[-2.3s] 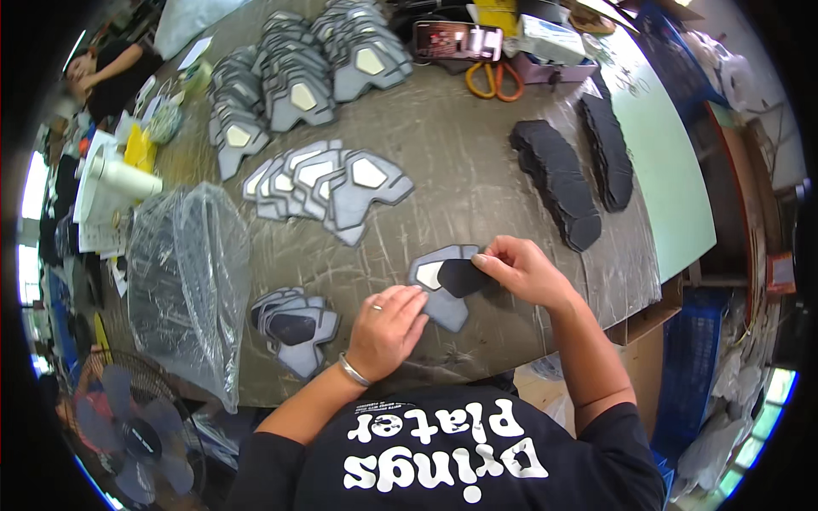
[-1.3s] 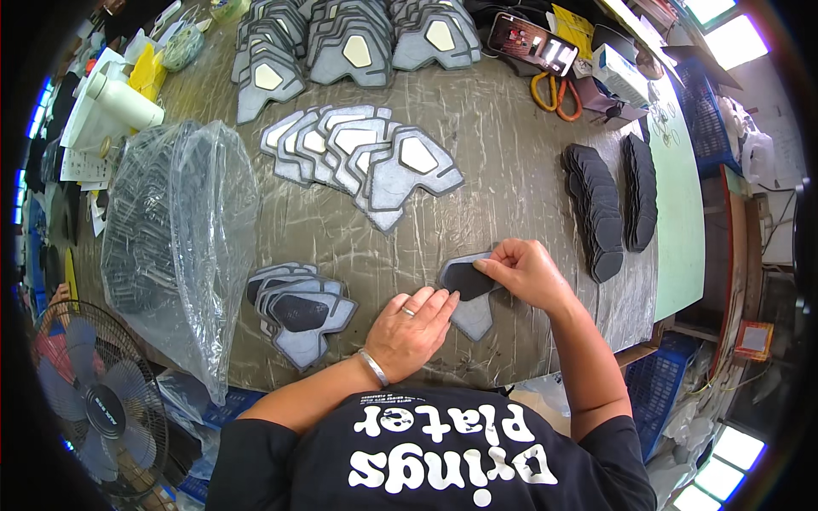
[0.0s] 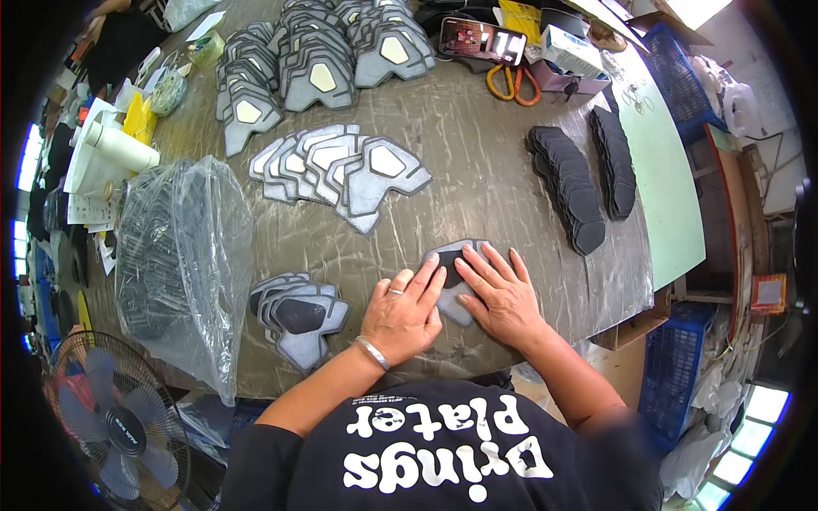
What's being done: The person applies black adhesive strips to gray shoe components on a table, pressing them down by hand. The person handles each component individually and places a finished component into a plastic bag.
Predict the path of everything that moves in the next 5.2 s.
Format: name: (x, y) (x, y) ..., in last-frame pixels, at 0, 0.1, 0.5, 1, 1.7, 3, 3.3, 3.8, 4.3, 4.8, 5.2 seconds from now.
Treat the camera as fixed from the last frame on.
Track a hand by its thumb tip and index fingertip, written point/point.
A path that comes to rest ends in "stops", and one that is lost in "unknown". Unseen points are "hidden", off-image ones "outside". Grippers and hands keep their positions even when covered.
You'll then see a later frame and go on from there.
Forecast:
black adhesive patch: (449, 266) (449, 266) (446, 268) (444, 267) (443, 284) hidden (346, 282) (294, 231) (231, 272) (237, 275) (198, 279)
gray shoe component: (455, 278) (454, 279) (452, 279) (452, 277) (441, 298) hidden (336, 297) (279, 240) (228, 292) (237, 294) (194, 294)
stack of gray shoe components with black patches: (298, 316) (298, 316) (298, 316) (298, 316) (292, 310) (349, 315) (343, 298) (291, 246) (240, 292) (247, 295) (208, 292)
clear plastic bag of components: (183, 266) (183, 266) (183, 266) (183, 266) (183, 266) (183, 266) (183, 266) (177, 268) (170, 279) stops
left hand: (430, 310)/(441, 271) (427, 310)/(439, 272) (424, 317)/(441, 287) (423, 314)/(437, 286) (351, 335)/(325, 306) (355, 335)/(310, 286) (342, 341)/(289, 314) (242, 357)/(230, 351) (251, 360)/(236, 360) (246, 358)/(231, 358) (259, 364)/(243, 360)
right hand: (462, 300)/(458, 266) (463, 306)/(458, 276) (468, 308)/(456, 284) (473, 297)/(466, 279) (457, 292)/(461, 272) (361, 356)/(325, 266) (355, 306)/(341, 256) (278, 236)/(281, 230) (228, 303)/(221, 265) (233, 301)/(233, 261) (188, 305)/(197, 270)

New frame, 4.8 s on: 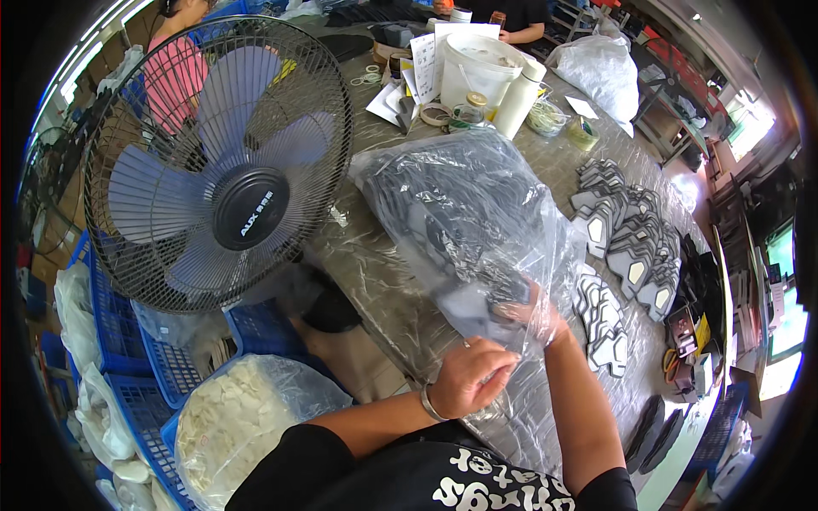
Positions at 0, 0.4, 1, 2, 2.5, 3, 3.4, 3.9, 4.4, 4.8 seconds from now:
black adhesive patch: (507, 296) (501, 266) hidden hidden hidden hidden hidden hidden hidden hidden
gray shoe component: (486, 301) (478, 264) hidden hidden hidden hidden hidden hidden hidden hidden
stack of gray shoe components with black patches: (481, 307) (475, 272) hidden hidden hidden hidden hidden hidden hidden hidden
fanned row of gray shoe components with white pads: (596, 310) (596, 310) (596, 310) (596, 310) (586, 309) (574, 318) (579, 314) stops
gray shoe component: (612, 353) (612, 353) (612, 353) (612, 353) (602, 355) (601, 428) (613, 435) stops
gray shoe component: hidden hidden hidden hidden hidden (587, 382) (585, 374) (584, 378) (585, 394) (575, 402)
left hand: (505, 362)/(511, 355) (505, 375)/(513, 364) (505, 381)/(513, 372) (472, 380)/(484, 363) (591, 294)/(593, 258) (576, 333)/(588, 301) (563, 395)/(586, 361) (551, 402)/(574, 372) (562, 374)/(569, 358) (575, 355)/(581, 343)
right hand: (498, 309)/(500, 278) (484, 269)/(488, 253) (419, 257)/(463, 212) (496, 337)/(506, 317) (563, 355)/(607, 328) (532, 441)/(574, 399) (605, 454)/(620, 449) (586, 390)/(602, 380) (591, 406)/(593, 398) (584, 406)/(586, 393)

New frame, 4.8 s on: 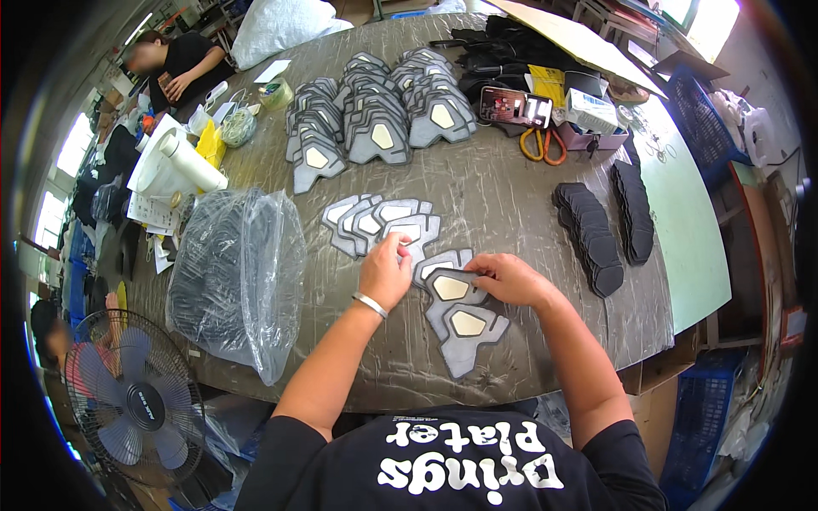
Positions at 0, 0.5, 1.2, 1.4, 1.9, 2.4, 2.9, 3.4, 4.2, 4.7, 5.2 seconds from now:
gray shoe component: (467, 335) (467, 335) (468, 341) (470, 336) (469, 343) (439, 329) (444, 322) (444, 322) (444, 322) (444, 322) (433, 329)
gray shoe component: (450, 298) (450, 304) (433, 300) (437, 293) stops
black adhesive patch: hidden hidden hidden hidden hidden hidden (599, 270) (597, 261) (606, 290) (482, 317) (474, 333)
left hand: (412, 258)/(406, 244) (433, 269)/(428, 256) (421, 251)/(426, 231) (431, 300)/(421, 261) (428, 344)/(421, 314) (422, 346)/(423, 325) (545, 313)/(559, 290) (566, 269)/(582, 247) (594, 285)/(589, 264) (462, 312)/(460, 310) (421, 358)/(419, 333)
right hand: (476, 284)/(468, 271) (479, 288)/(467, 277) (459, 286)/(458, 268) (481, 337)/(486, 298) (489, 347)/(497, 324) (473, 306)/(473, 292) (584, 263)/(598, 251) (594, 253)/(593, 252) (603, 280)/(609, 277) (506, 313)/(514, 305) (491, 331)/(493, 342)

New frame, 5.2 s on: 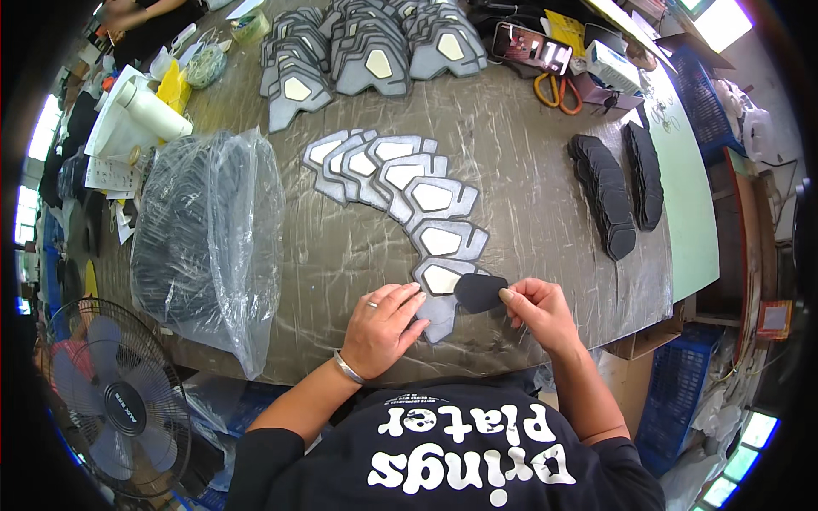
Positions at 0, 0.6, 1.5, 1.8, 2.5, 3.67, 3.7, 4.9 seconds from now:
black adhesive patch: (481, 293) (448, 284) stops
left hand: (423, 321)/(422, 293) (426, 327)/(427, 293) (433, 324)/(439, 284) (432, 319)/(439, 281) (439, 324)/(434, 280) stops
right hand: (501, 291)/(502, 303) (468, 287)/(470, 300) (465, 293)/(468, 306) (467, 294)/(480, 302) (448, 336)/(445, 283) (448, 333)/(442, 292) (448, 332)/(441, 291) (461, 341)/(463, 290)

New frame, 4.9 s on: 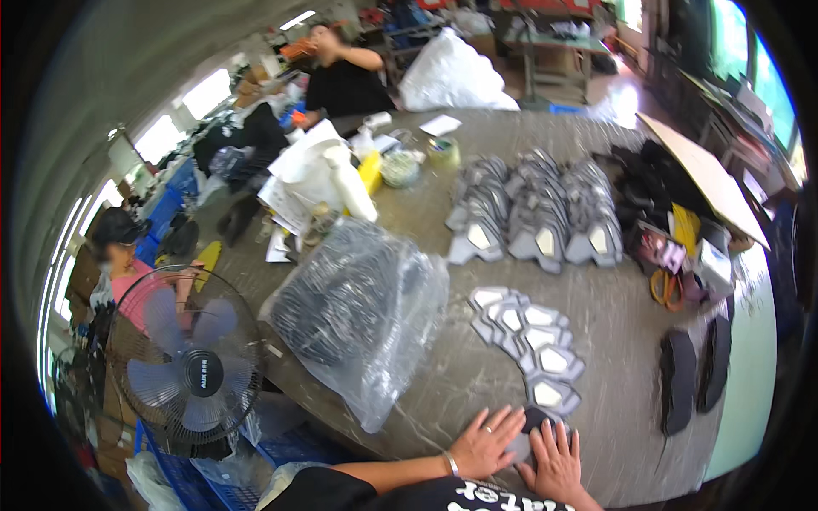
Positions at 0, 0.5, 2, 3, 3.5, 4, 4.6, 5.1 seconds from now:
gray shoe component: (529, 434) (529, 426) (462, 404) stops
gray shoe component: (548, 397) (548, 397) (539, 421) stops
black adhesive patch: (534, 420) (531, 415) (449, 400) stops
black adhesive patch: hidden hidden hidden (673, 395) (663, 435) (539, 441) (540, 423) (542, 424)
left hand: (512, 452)/(522, 416) (512, 443)/(518, 402) (517, 443)/(531, 411) (649, 386)/(671, 371) (650, 406)/(669, 386) (535, 432)/(532, 427) (516, 448)/(525, 431) (516, 445)/(533, 420)
right hand: (520, 469)/(540, 430) (520, 455)/(542, 422) (662, 396)/(678, 391) (672, 384)/(677, 379) (681, 433)/(685, 432) (554, 449)/(558, 446) (554, 423)/(552, 437) (554, 424)/(552, 438)

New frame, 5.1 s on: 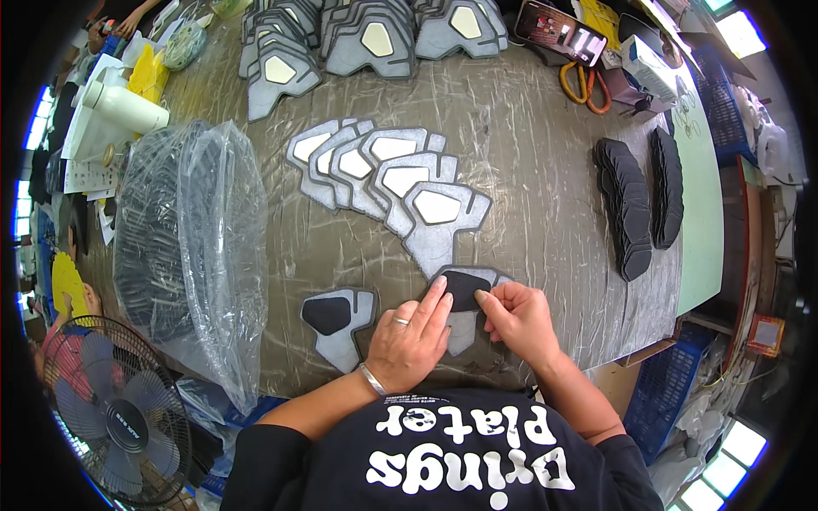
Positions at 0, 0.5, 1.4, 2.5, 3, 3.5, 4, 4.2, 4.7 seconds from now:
fanned row of gray shoe components with white pads: (380, 171) (380, 171) (380, 171) (380, 171) (380, 171) (425, 190) (449, 234) stops
gray shoe component: (464, 301) (464, 300) (458, 299) (463, 299) (330, 333) (340, 331) stops
black adhesive patch: (464, 290) (464, 288) (450, 282) (463, 283) (314, 300) stops
left hand: (441, 331)/(449, 297) (445, 319)/(455, 280) (429, 335)/(442, 302) (448, 312)/(445, 269) (310, 291)/(285, 258) (411, 187)/(379, 145) (466, 250)/(454, 195) (511, 290)/(521, 246) (541, 290)/(556, 248)
right hand: (478, 294)/(483, 310) (478, 296)/(491, 304) (465, 335)/(466, 298) (474, 299)/(488, 260) (398, 238)/(411, 166) (417, 262)/(414, 210) (579, 249)/(599, 234) (612, 222)/(624, 220) (626, 217)/(627, 215)

